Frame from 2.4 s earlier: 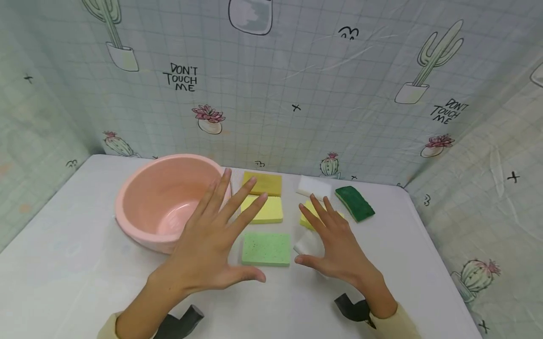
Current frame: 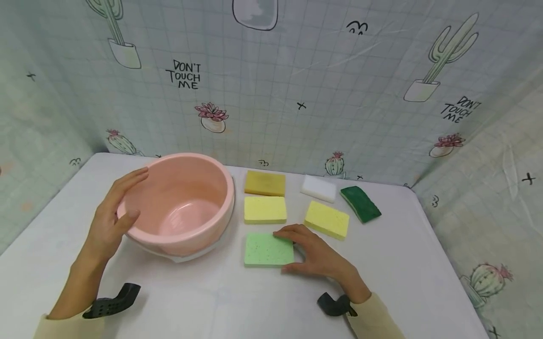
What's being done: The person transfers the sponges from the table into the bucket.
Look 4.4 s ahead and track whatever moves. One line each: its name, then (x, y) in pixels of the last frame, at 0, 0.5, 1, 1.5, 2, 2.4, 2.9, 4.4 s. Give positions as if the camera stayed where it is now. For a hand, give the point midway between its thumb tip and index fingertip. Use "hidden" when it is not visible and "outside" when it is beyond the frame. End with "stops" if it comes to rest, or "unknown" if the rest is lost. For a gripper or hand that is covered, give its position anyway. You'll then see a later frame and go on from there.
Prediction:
light green sponge: (269, 250) (269, 250) (268, 252) (273, 242) (278, 227) (274, 211) (251, 197) (180, 192)
right hand: (277, 254) (277, 253) (278, 255) (283, 246) (290, 232) (287, 217) (266, 201) (194, 191)

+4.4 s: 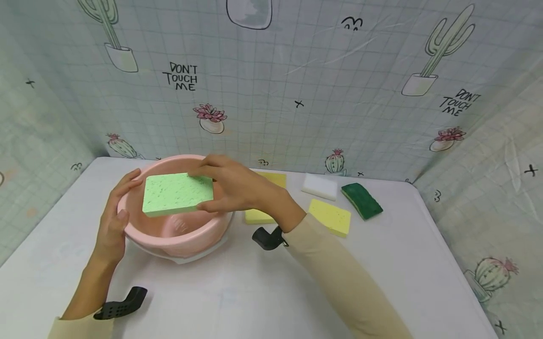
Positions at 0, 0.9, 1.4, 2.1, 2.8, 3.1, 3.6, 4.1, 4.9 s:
light green sponge: (177, 193) (173, 201) (174, 200) (172, 202) (189, 220) stops
right hand: (193, 192) (184, 198) (183, 200) (180, 201) (180, 196) (190, 192) (206, 184) (235, 185) (263, 202)

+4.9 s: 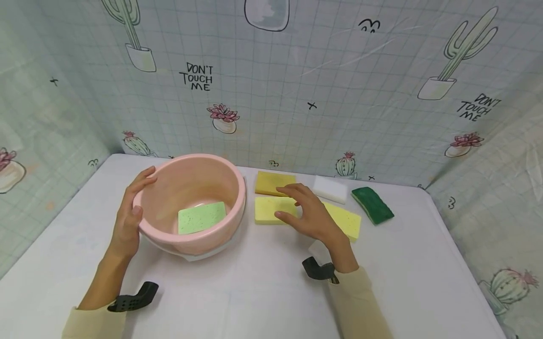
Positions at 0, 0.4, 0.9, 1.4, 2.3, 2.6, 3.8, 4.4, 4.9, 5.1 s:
light yellow sponge: (275, 210) (275, 210) (275, 210) (277, 207) (275, 209) (275, 209) (282, 188) (274, 177) (266, 173) (255, 171)
right hand: (274, 203) (278, 209) (279, 211) (280, 211) (283, 214) (283, 215) (292, 194) (286, 184) (276, 178) (268, 174)

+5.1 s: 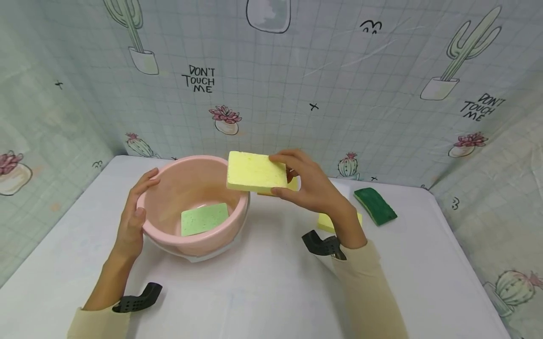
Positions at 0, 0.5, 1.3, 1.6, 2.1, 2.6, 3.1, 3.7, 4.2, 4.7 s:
light yellow sponge: (256, 173) (231, 173) (196, 188) (194, 189) (191, 194) (185, 197) (183, 199) (210, 216) stops
right hand: (269, 176) (245, 175) (209, 184) (205, 186) (203, 189) (196, 193) (194, 195) (200, 196) (224, 180) (249, 175)

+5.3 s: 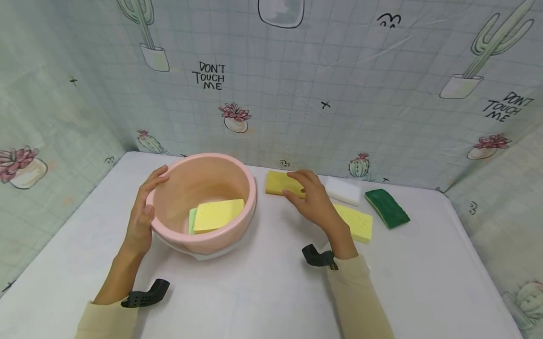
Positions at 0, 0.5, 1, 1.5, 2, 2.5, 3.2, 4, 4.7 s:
dark yellow sponge: (285, 185) (285, 185) (287, 177) (283, 179) (284, 186) (284, 186) (285, 183) (286, 172) (272, 161)
right hand: (283, 185) (295, 187) (294, 189) (292, 191) (294, 193) (295, 194) (297, 191) (301, 180) (292, 170)

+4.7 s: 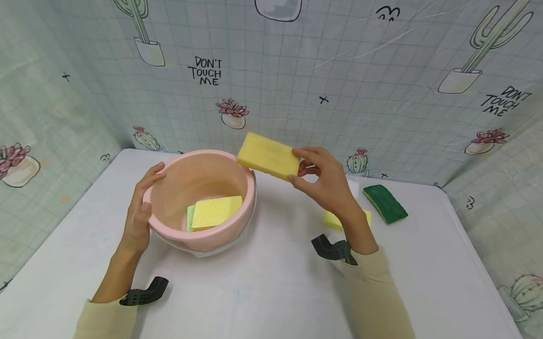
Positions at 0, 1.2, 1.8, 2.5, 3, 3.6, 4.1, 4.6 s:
dark yellow sponge: (269, 156) (210, 177) (197, 193) (194, 199) (204, 213) stops
right hand: (290, 166) (232, 178) (215, 191) (210, 197) (226, 188) (253, 185) (282, 191) (315, 198)

